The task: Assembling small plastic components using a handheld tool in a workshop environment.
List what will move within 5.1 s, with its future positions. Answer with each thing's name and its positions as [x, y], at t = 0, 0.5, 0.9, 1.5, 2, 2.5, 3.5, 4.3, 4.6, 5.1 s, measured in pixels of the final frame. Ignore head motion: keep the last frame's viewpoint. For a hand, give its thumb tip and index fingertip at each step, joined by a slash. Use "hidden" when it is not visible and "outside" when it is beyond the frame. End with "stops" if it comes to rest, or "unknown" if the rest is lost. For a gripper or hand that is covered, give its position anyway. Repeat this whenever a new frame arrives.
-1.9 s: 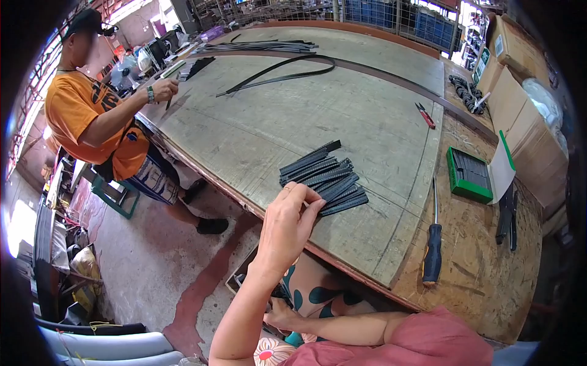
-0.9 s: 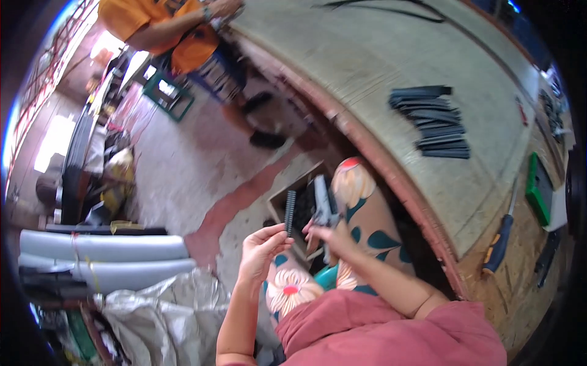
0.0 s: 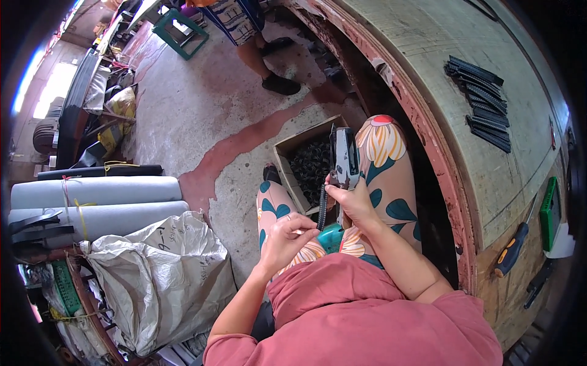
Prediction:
metal plier stapler: [345, 165] [336, 170] [336, 187] [332, 175] [334, 174] [330, 173] [295, 218] [306, 207] [318, 202] [328, 181]
black ribbed strip: [322, 207] [305, 194] [306, 193] [312, 189] [313, 189] [311, 188] [267, 199] [279, 185] [292, 175] [302, 153]
left hand: [316, 233]/[315, 227] [296, 191]/[298, 188] [297, 186]/[299, 186] [306, 191]/[308, 191] [309, 193]/[309, 192] [306, 194]/[306, 192] [263, 207]/[260, 205] [241, 176]/[258, 182] [289, 197]/[318, 198] [278, 160]/[290, 146]
right hand: [328, 187]/[328, 182] [321, 197]/[323, 192] [316, 206]/[318, 188] [319, 197]/[320, 184] [319, 197]/[321, 185] [317, 198]/[321, 188] [316, 230]/[312, 206] [305, 226]/[311, 215] [306, 231]/[306, 216] [314, 210]/[311, 205]

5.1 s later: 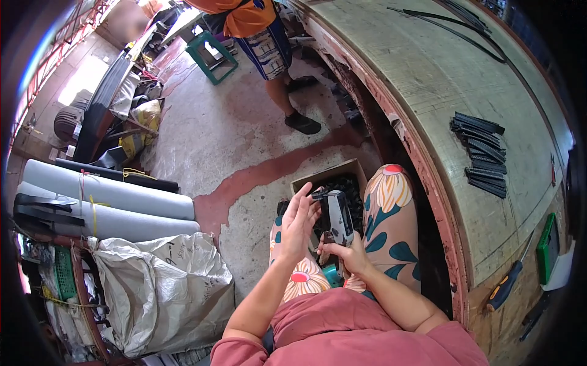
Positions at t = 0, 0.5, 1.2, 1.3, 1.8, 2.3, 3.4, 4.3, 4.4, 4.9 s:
metal plier stapler: [339, 221] [340, 221] [345, 230] [347, 227] [347, 220] [364, 200] [351, 209] [345, 216] stops
black ribbed strip: [319, 194] [304, 187] hidden hidden hidden hidden hidden hidden hidden hidden
black ribbed strip: hidden hidden hidden hidden [475, 172] [327, 223] [317, 231] [324, 226] stops
left hand: [297, 199]/[309, 186] [294, 185]/[304, 172] [464, 164]/[464, 156] [467, 168]/[466, 161] [452, 175]/[446, 169] [314, 241]/[318, 235] [310, 220]/[311, 221] [317, 226]/[318, 227] [317, 226]/[319, 227] [321, 230]/[321, 228]
right hand: [324, 246]/[322, 242] [326, 244]/[323, 238] [330, 232]/[333, 227] [331, 232]/[333, 227] [329, 231]/[329, 228] [342, 216]/[343, 213] [332, 233]/[333, 224] stops

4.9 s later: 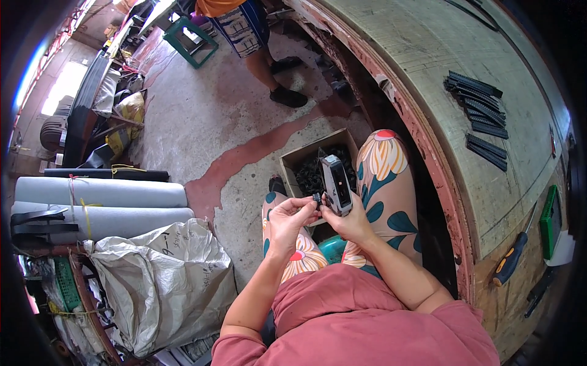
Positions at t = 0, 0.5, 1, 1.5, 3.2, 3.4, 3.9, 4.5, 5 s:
metal plier stapler: [336, 186] [321, 200] [300, 223] [301, 225] [321, 201] [321, 203] [335, 188] [341, 203] [351, 179]
black ribbed strip: [317, 199] [289, 195] [269, 199] [275, 203] [300, 168] [292, 166] hidden hidden hidden
black ribbed strip: hidden hidden hidden hidden hidden hidden hidden [491, 149] [454, 113]
left hand: [312, 203]/[312, 201] [285, 197]/[285, 196] [263, 206]/[262, 203] [271, 212]/[270, 210] [286, 169]/[296, 155] [279, 167]/[289, 153] [287, 164]/[287, 148] [471, 145]/[476, 132] [427, 134]/[431, 119]
right hand: [323, 208]/[325, 197] [318, 219]/[324, 202] [317, 238]/[315, 212] [318, 239]/[314, 213] [313, 224]/[314, 214] [313, 227]/[313, 215] [320, 211]/[323, 202] [321, 206]/[326, 197] [324, 204]/[327, 197]

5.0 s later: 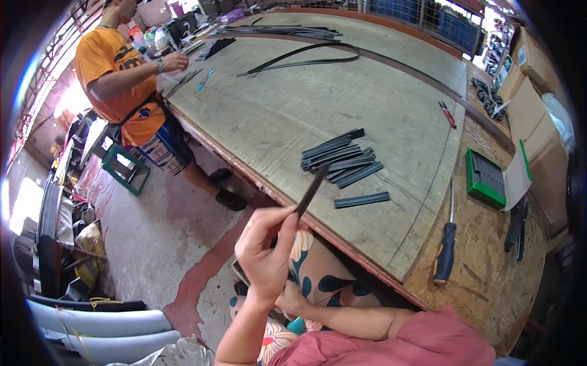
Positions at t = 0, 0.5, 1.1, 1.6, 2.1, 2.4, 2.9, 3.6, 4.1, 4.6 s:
metal plier stapler: [282, 267] [279, 245] [282, 250] [279, 258] [276, 274] [273, 269] [271, 270] [274, 269] [273, 272] [265, 283]
black ribbed strip: [312, 191] [260, 282] [276, 290] [252, 288] [260, 286] [260, 283] [262, 284] [263, 284] [263, 284] [246, 289]
left hand: [296, 222]/[293, 209] [261, 303]/[260, 297] [280, 310]/[279, 307] [244, 285]/[246, 283] [252, 283]/[255, 284] [254, 286]/[256, 286] [259, 287]/[260, 285] [261, 288]/[261, 286] [260, 289]/[261, 288] [243, 294]/[243, 293]
right hand: [269, 295]/[271, 288] [268, 266]/[269, 261] [272, 275]/[272, 268] [270, 284]/[269, 277] [268, 293]/[264, 279] [269, 289]/[268, 278] [269, 288]/[269, 277] [270, 288]/[271, 278] [270, 290]/[270, 280] [267, 297]/[268, 287]

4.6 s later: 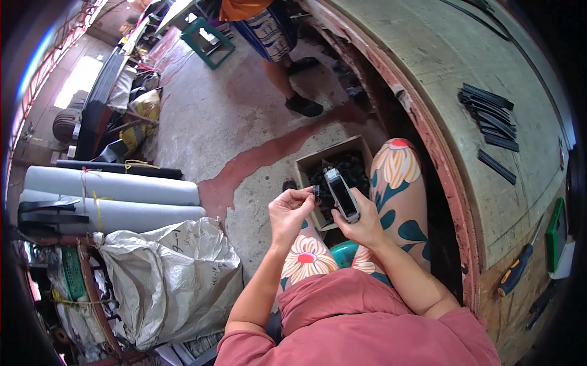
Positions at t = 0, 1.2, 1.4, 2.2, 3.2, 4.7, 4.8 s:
metal plier stapler: [341, 195] [318, 225] [321, 222] [344, 199] hidden [368, 176] [364, 177]
black ribbed strip: [316, 193] [295, 200] [299, 199] [323, 173] hidden hidden hidden
black ribbed strip: [497, 167] [497, 167] [497, 167] [497, 167] [497, 167] [347, 213] [349, 220]
left hand: [310, 197]/[311, 195] [289, 210]/[290, 206] [289, 204]/[291, 202] [311, 195]/[329, 190] [416, 164]/[428, 146] [341, 238]/[340, 233] [343, 236]/[342, 230]
right hand: [336, 211]/[342, 201] [330, 237]/[335, 213] [331, 235]/[337, 215] [331, 225]/[330, 221] [331, 214]/[330, 212] [350, 198]/[351, 190] [348, 200]/[350, 192]

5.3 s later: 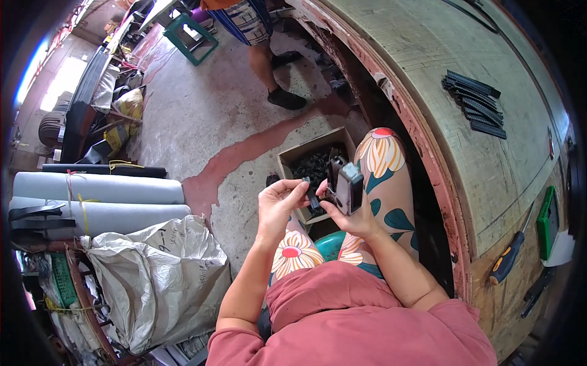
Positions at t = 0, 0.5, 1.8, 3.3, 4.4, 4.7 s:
metal plier stapler: [347, 188] [337, 179] [316, 198] [305, 216] [320, 192] [325, 191]
black ribbed strip: [312, 197] [317, 189] [278, 185] [272, 190] [298, 158] [275, 154]
left hand: [305, 184]/[306, 183] [309, 189]/[311, 189] [277, 189]/[277, 190] [269, 193]/[271, 192] [291, 160]/[301, 148] [273, 158]/[284, 146]
right hand: [324, 204]/[325, 187] [323, 202]/[325, 186] [317, 216]/[323, 197] [316, 229]/[319, 209] [313, 218]/[313, 213] [313, 217]/[312, 211]

